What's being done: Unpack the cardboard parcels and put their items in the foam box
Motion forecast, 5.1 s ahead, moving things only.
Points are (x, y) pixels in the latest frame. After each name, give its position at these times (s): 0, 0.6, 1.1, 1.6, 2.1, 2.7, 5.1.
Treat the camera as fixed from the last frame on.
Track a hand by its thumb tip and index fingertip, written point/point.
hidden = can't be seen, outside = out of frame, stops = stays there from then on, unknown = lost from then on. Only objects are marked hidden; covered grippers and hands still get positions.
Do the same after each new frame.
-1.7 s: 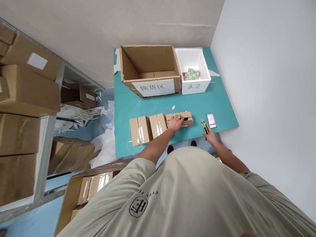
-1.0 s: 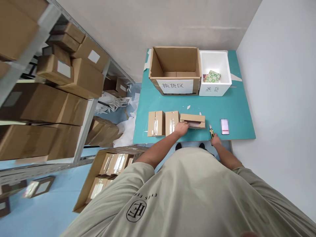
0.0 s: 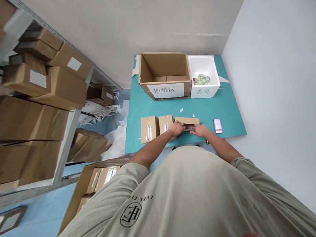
right hand: (189, 132)/(191, 130) (197, 129)/(196, 129) (198, 129)/(197, 127) (197, 130)/(195, 127) (198, 129)/(195, 129) (198, 130)/(195, 129) (196, 138)/(194, 140)

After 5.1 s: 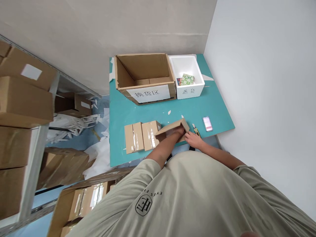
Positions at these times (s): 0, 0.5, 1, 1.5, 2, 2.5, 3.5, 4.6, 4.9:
long brown cardboard parcel: (172, 129) (172, 131) (176, 130) (177, 129) (176, 127) (176, 131) (173, 125) (182, 121) (182, 121)
yellow and black utility knife: (197, 132) (197, 132) (197, 132) (197, 132) (197, 132) (197, 132) (191, 129) (196, 113) (178, 118)
right hand: (188, 139)/(185, 141) (189, 138)/(187, 140) (190, 134)/(186, 135) (191, 134)/(189, 136) (189, 133)/(187, 135) (195, 133)/(198, 126) (191, 136)/(192, 135) (198, 117)/(200, 114) (189, 121)/(189, 119)

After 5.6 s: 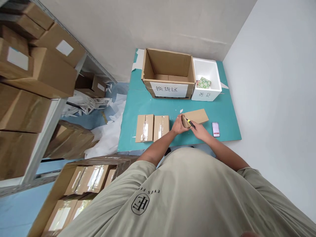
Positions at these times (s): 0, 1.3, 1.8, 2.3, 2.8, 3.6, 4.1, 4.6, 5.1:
long brown cardboard parcel: (195, 118) (194, 116) (193, 119) (193, 122) (192, 123) stops
yellow and black utility knife: (190, 123) (197, 130) (199, 128) (195, 126) (199, 127) (223, 122) (218, 125) (203, 129) (198, 127)
left hand: (191, 128)/(185, 114) (193, 127)/(184, 114) (186, 129)/(184, 115) (184, 131)/(185, 117) (183, 133)/(183, 120) (182, 134)/(181, 121) (184, 133)/(177, 114) (182, 132)/(182, 117) (183, 132)/(183, 119)
right hand: (191, 126)/(187, 121) (196, 135)/(197, 128) (199, 131)/(195, 125) (196, 127)/(192, 123) (200, 128)/(197, 124) (224, 124)/(222, 123) (214, 126)/(213, 124) (201, 130)/(198, 125) (197, 128)/(195, 125)

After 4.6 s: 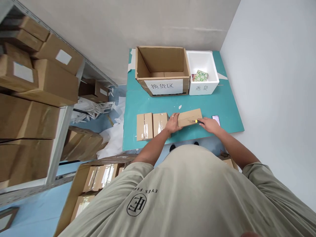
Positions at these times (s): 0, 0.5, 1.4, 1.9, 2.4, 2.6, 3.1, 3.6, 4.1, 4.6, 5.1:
yellow and black utility knife: (198, 122) (193, 120) (210, 116) (218, 115) (210, 125) (209, 127) (209, 127) (211, 128) (214, 131) (208, 133) (208, 131)
left hand: (182, 127)/(180, 113) (183, 127)/(182, 114) (185, 128)/(184, 115) (183, 129)/(182, 114) (195, 129)/(194, 111) (194, 127)/(195, 112) (192, 126)/(193, 114) (192, 127)/(193, 114) (192, 127)/(194, 114) (194, 130)/(195, 112) (183, 130)/(185, 120)
right hand: (200, 124)/(197, 120) (195, 122)/(194, 119) (212, 118)/(212, 118) (216, 117)/(216, 117) (206, 120)/(208, 124) (206, 122)/(207, 126) (204, 121)/(205, 126) (205, 124)/(208, 128) (206, 127)/(210, 130) (206, 129)/(206, 132) (204, 131)/(205, 130)

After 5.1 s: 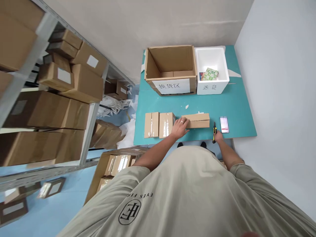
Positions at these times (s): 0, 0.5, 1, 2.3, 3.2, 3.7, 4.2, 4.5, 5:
left hand: (188, 130)/(191, 120) (188, 128)/(189, 119) (187, 125)/(183, 115) (186, 127)/(188, 129) (189, 125)/(187, 120) (182, 123)/(182, 115) (184, 123)/(184, 121) (183, 123)/(184, 122) (182, 116)/(183, 117)
right hand: (211, 132)/(212, 131) (210, 120)/(208, 112) (207, 122)/(209, 115) (201, 122)/(210, 111) (199, 126)/(208, 117) (203, 120)/(209, 116) (207, 119)/(210, 114) (210, 117)/(213, 113) (214, 112)/(218, 111)

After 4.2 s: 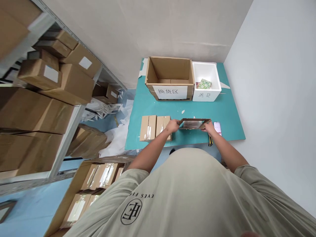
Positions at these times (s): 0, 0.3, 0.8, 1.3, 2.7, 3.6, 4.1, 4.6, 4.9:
long brown cardboard parcel: (193, 123) (194, 123) (195, 120) (192, 117) (194, 97) (202, 107) (203, 106) (200, 111) (201, 112)
white foam wrapping sheet: (193, 125) (193, 125) (193, 125) (193, 125) (184, 117) (169, 109) (138, 117) (89, 131) (116, 127)
left hand: (180, 127)/(181, 125) (180, 127)/(180, 127) (180, 120)/(181, 121) (180, 109)/(176, 115) (190, 118)/(180, 106) (164, 108)/(164, 111) unknown
right hand: (202, 124)/(204, 119) (205, 122)/(208, 118) (209, 117)/(213, 116) (209, 112)/(213, 113) (222, 102)/(219, 106) (219, 102)/(220, 106) (214, 102)/(219, 103) (205, 111)/(209, 107) (196, 127)/(198, 122)

